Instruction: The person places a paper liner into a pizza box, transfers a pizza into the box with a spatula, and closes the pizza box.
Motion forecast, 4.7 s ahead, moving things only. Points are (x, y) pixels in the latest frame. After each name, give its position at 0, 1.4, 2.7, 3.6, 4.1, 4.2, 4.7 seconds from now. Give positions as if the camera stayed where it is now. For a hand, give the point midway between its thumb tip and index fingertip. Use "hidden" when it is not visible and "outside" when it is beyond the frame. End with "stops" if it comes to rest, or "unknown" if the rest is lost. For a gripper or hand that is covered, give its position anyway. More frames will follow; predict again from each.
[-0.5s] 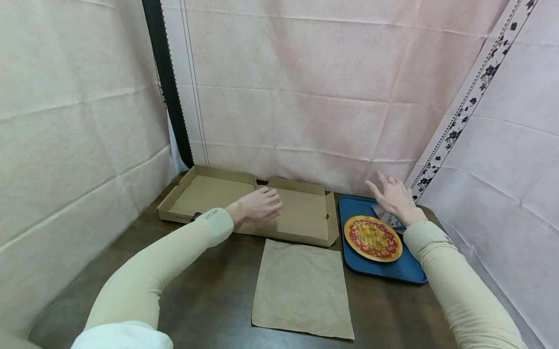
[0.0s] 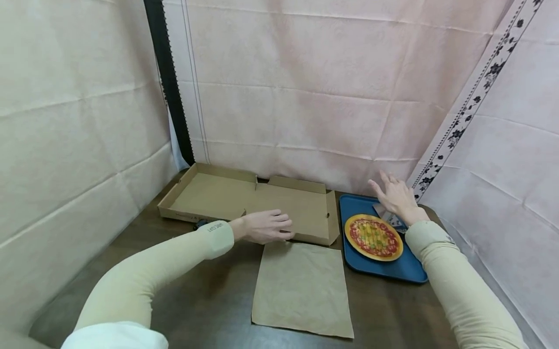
brown paper liner: (302, 288) (305, 290) (301, 290) (300, 269) (301, 252) (303, 247) (299, 230)
left hand: (287, 237) (280, 250) (283, 238) (282, 219) (277, 207) (275, 205) (267, 195)

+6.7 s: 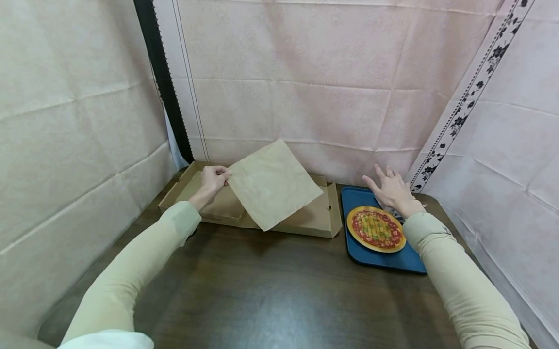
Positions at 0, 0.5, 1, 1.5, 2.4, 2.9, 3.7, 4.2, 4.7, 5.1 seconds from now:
brown paper liner: (273, 184) (264, 179) (254, 175) (247, 174) (229, 173) (216, 175) (213, 182) (214, 187) (217, 190) (217, 192)
left hand: (229, 172) (219, 171) (210, 171) (203, 172) (185, 176) (172, 181) (172, 186) (176, 187) (179, 191) (176, 193)
right hand: (368, 171) (366, 171) (364, 180) (346, 203) (340, 214) stops

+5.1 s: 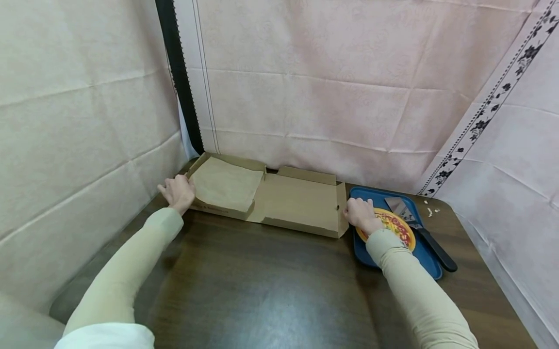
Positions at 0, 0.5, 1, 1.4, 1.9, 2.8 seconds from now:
left hand: (185, 184) (186, 186) (233, 195) (229, 196) (222, 183) (318, 211)
right hand: (347, 214) (347, 214) (347, 215) (347, 214) (385, 206) (421, 237)

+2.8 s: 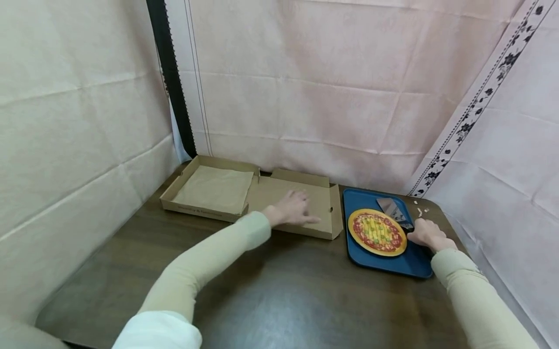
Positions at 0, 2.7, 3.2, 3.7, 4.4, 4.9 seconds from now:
metal spatula with black handle: (409, 227) hidden hidden (458, 262) (451, 261) (446, 259)
left hand: (312, 213) (350, 238) stops

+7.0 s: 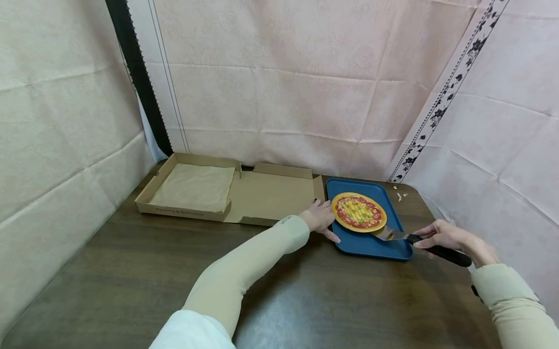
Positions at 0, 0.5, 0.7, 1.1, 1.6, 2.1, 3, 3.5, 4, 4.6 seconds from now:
small round pizza: (359, 212) (359, 211) (359, 211) (358, 211) (358, 210) (357, 208) (354, 201) (353, 197) stops
metal spatula with black handle: (405, 237) (401, 235) (397, 234) (394, 233) (391, 232) (387, 229) (380, 223) (376, 220) stops
right hand: (410, 240) (406, 239) (402, 238) (399, 237) (395, 236) (390, 235) (382, 228) (380, 232) (378, 231) (378, 227)

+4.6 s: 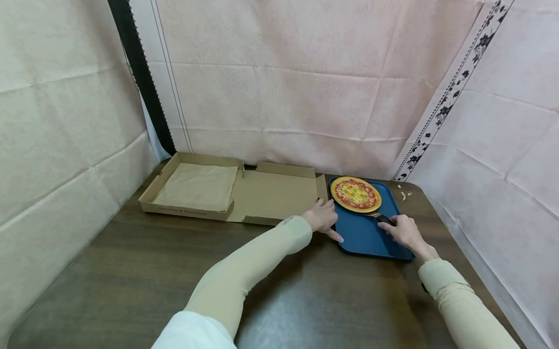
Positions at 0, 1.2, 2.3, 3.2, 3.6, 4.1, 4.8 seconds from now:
small round pizza: (355, 194) (355, 188) (352, 179) (354, 181) (355, 178) (357, 177) (343, 176)
metal spatula with black handle: (378, 217) (377, 212) (375, 204) (377, 204) (379, 202) (380, 201) (368, 198)
left hand: (337, 231) (336, 231) (338, 226) (245, 183) (183, 186) (170, 191) (169, 192)
right hand: (381, 226) (380, 221) (378, 213) (381, 212) (382, 211) (384, 210) (371, 207)

